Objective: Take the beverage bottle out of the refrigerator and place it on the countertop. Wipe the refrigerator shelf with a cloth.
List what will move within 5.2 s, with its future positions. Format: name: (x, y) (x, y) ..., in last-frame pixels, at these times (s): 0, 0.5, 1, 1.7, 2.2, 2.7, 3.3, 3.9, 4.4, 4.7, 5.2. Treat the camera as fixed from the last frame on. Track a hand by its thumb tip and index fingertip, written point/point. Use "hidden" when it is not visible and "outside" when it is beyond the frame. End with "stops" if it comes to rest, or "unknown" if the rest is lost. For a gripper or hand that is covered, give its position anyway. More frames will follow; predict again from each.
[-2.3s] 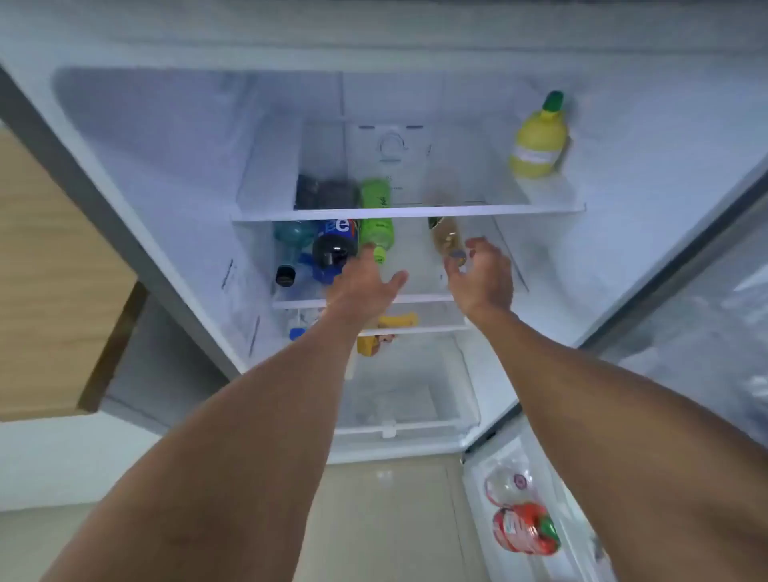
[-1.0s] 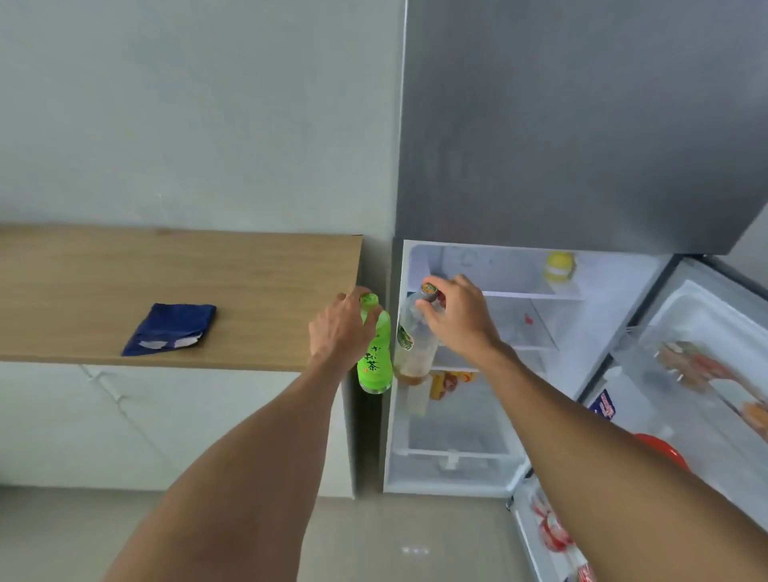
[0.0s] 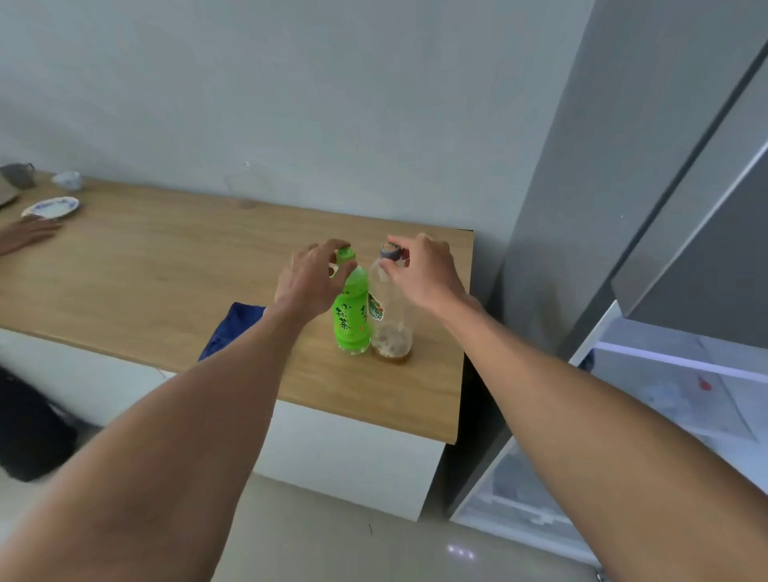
green tea bottle: (350, 306) (355, 290) stops
teal drink bottle with black cap and label: (542, 342) (542, 342) (542, 342) (540, 342) (567, 365) (573, 476) (350, 375) (335, 325) (343, 321) stops
cola bottle with blue cap: (575, 351) (575, 351) (575, 351) (578, 351) (619, 372) (679, 526) (454, 385) (385, 330) (388, 327) stops
dark blue cloth: (234, 329) (234, 329) (234, 329) (234, 329) (234, 329) (234, 329) (234, 329) (234, 329) (234, 329) (234, 329) (254, 336)
left hand: (353, 263)/(348, 246) (369, 295)/(356, 273) (598, 460)/(579, 442) (562, 372)/(548, 356) (590, 403)/(575, 384) (636, 433)/(602, 401) (369, 315)/(345, 293) (341, 262)/(328, 247) (343, 264)/(334, 227) (261, 288)/(255, 266) (223, 336)/(219, 316)
right hand: (386, 262)/(389, 245) (431, 327)/(430, 304) (642, 458)/(650, 450) (575, 376)/(591, 376) (633, 412)/(648, 396) (718, 462)/(728, 460) (459, 339)/(475, 315) (375, 281)/(386, 272) (375, 278)/(390, 251) (282, 289)/(280, 282) (272, 335)/(280, 324)

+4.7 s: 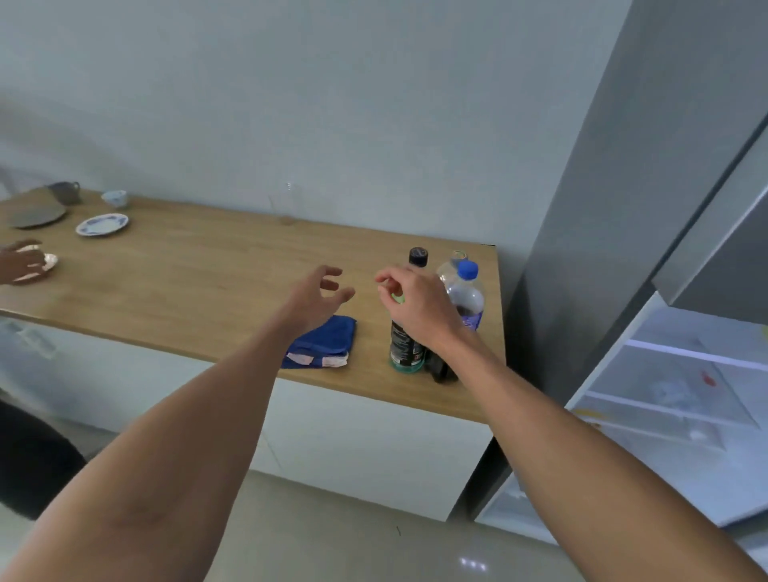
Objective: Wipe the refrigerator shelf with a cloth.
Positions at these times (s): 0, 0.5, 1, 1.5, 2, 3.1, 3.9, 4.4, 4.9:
dark blue cloth: (322, 342) (318, 337) (315, 356) (437, 442) (654, 441) (683, 388) (696, 383) (703, 394) (689, 361)
left hand: (355, 289)/(342, 271) (296, 335)/(287, 318) (291, 350)/(295, 339) (415, 433)/(420, 414) (641, 431)/(640, 415) (618, 372)/(599, 349) (629, 380)/(622, 355) stops
right hand: (385, 287)/(381, 282) (339, 334)/(342, 325) (333, 348)/(335, 339) (471, 439)/(468, 421) (704, 440)/(696, 426) (680, 383)/(689, 385) (676, 379)/(688, 379) (686, 389)/(693, 391) (671, 358)/(682, 358)

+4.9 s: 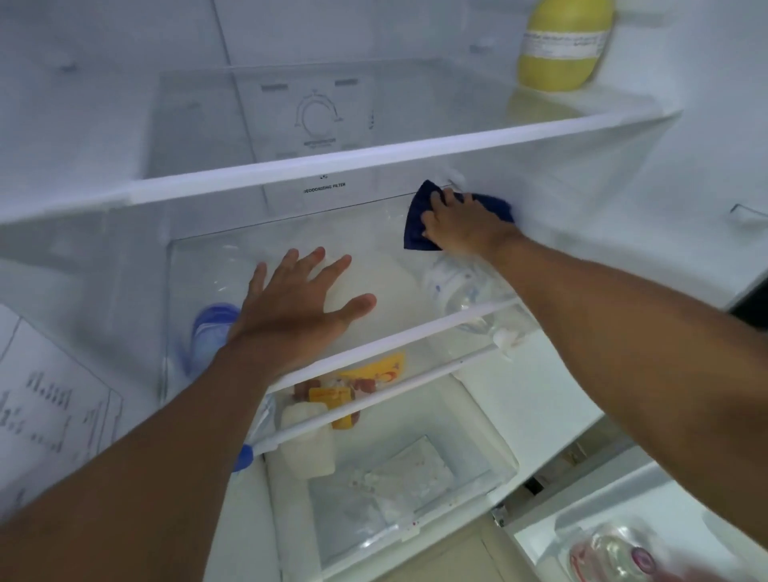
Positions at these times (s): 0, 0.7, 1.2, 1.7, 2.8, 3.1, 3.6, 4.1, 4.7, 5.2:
dark blue cloth: (454, 218) (441, 214) (486, 249) (473, 278) (349, 237) (440, 239) (465, 244) (357, 232) (408, 298) (438, 284)
left hand: (367, 295)/(346, 250) (365, 295)/(338, 255) (364, 292)/(340, 257) (325, 282)/(298, 276) (271, 280)/(265, 251) (270, 281)/(266, 252) (284, 280)/(270, 253) (283, 277)/(275, 248) (275, 281)/(272, 250) (276, 279)/(273, 250)
right hand: (426, 223)/(443, 218) (414, 220)/(424, 198) (456, 260)/(469, 237) (453, 295)/(477, 300) (302, 236)/(316, 210) (396, 241)/(414, 216) (417, 245)/(436, 225) (310, 244)/(325, 235) (377, 308)/(365, 267) (400, 296)/(396, 274)

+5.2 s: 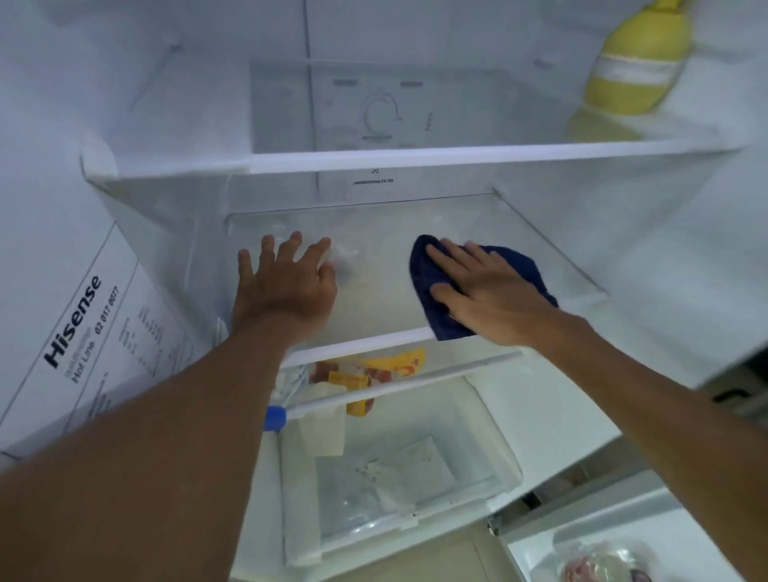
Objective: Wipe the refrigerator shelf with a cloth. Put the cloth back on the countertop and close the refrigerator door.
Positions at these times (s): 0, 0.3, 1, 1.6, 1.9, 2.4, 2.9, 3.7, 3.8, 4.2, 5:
dark blue cloth: (476, 286) (432, 237) (399, 265) (416, 414) hidden hidden hidden hidden hidden hidden hidden
left hand: (324, 262)/(323, 234) (323, 263)/(325, 239) (390, 253)/(373, 250) (347, 553)/(315, 384) unknown
right hand: (440, 292)/(435, 272) (397, 234)/(405, 210) (442, 248)/(446, 240) (759, 457)/(646, 316) unknown

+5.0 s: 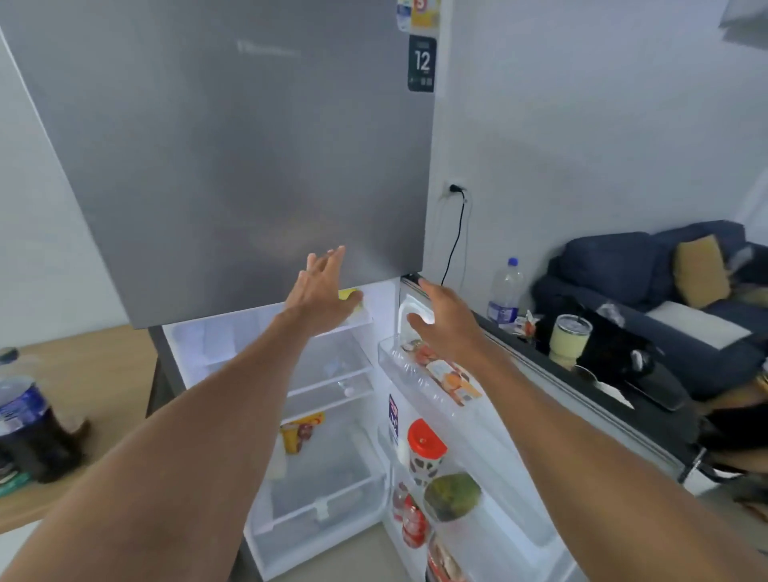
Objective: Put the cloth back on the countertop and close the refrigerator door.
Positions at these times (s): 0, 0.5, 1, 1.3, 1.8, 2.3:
lower refrigerator door: (492, 456) (500, 411) (450, 426) (375, 437) (318, 449) (311, 413)
left hand: (359, 291)/(337, 246) (343, 273)/(313, 225) (298, 277)/(272, 226) (252, 288)/(226, 235) (207, 299)/(193, 247) (215, 323)/(197, 278)
right hand: (411, 315)/(423, 281) (457, 333)/(461, 304) (432, 326)/(437, 311) (407, 352)/(405, 329) (336, 359)/(337, 326) (300, 349)/(311, 309)

